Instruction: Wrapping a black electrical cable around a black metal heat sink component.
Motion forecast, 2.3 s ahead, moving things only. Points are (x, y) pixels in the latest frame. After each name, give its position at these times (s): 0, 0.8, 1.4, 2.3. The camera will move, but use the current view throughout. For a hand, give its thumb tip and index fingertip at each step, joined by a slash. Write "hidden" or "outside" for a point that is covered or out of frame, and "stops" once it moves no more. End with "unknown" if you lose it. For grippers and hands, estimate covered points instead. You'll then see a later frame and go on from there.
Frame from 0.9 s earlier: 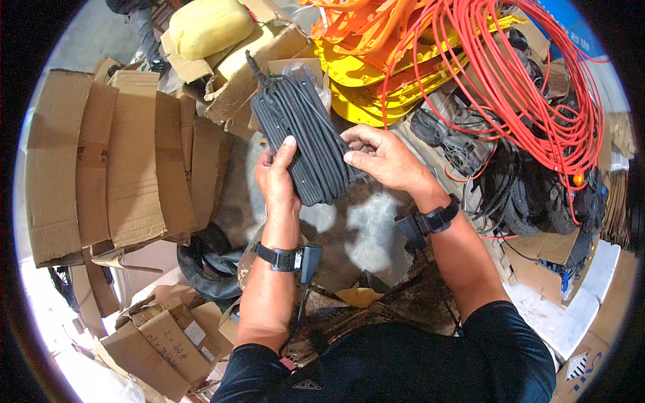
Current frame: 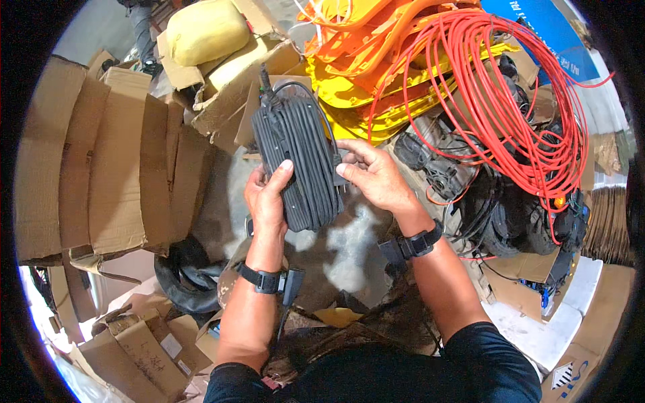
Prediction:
right hand: (339, 170)/(335, 148) (329, 184)/(334, 154) (333, 180)/(335, 154) (342, 175)/(331, 180)

